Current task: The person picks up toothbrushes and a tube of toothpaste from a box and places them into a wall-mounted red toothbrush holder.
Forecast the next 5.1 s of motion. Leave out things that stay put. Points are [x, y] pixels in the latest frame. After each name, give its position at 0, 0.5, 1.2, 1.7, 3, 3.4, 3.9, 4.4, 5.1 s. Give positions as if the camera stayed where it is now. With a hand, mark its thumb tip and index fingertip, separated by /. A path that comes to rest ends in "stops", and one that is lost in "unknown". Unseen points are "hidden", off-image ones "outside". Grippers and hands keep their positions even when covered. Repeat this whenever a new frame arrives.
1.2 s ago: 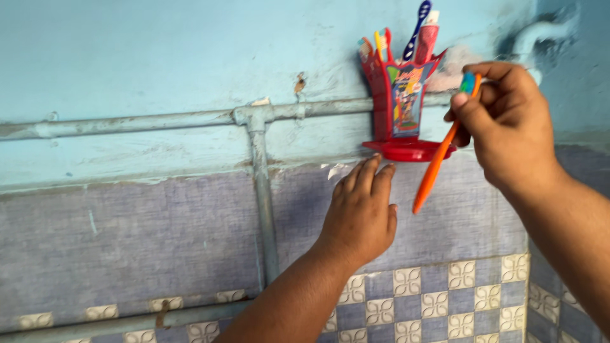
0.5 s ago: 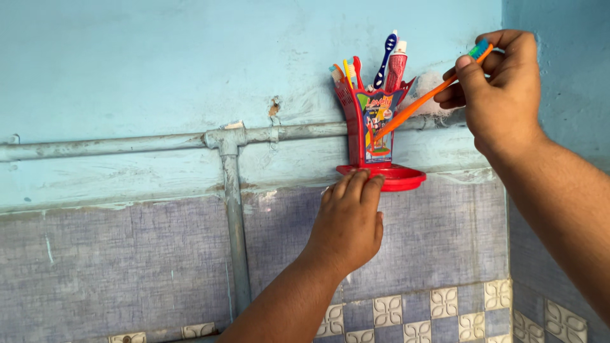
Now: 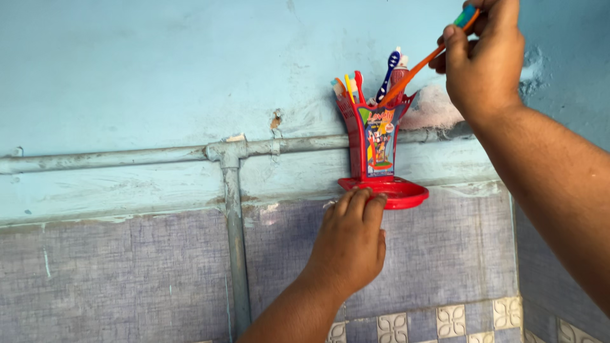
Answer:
orange toothbrush with blue-green bristles: [426, 60] [396, 76] [388, 76] [389, 95] [397, 87] [397, 86] [402, 84] [409, 78] [409, 78]
left hand: [381, 233]/[379, 197] [381, 233]/[378, 197] [381, 229]/[379, 197] [382, 229]/[381, 195] [385, 233]/[383, 199] [386, 234]/[384, 200] [388, 233]/[385, 193] [362, 222]/[359, 188] [258, 217]/[256, 222]
right hand: [453, 28]/[472, 7] [396, 53]/[408, 31] [401, 51]/[399, 11] [391, 77]/[394, 70] [383, 99]/[407, 63] [384, 99]/[410, 60] [391, 106]/[420, 55] [381, 124]/[383, 98] [287, 200]/[282, 175]

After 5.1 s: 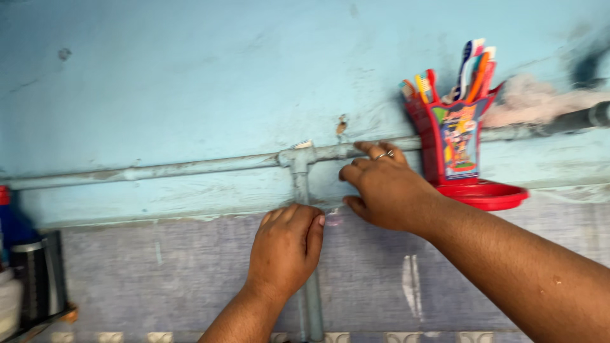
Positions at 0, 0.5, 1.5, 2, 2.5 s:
left hand: [321, 216]/[319, 221] [248, 262]/[244, 269] outside outside outside
right hand: [349, 202]/[344, 178] [280, 259]/[279, 240] outside outside outside

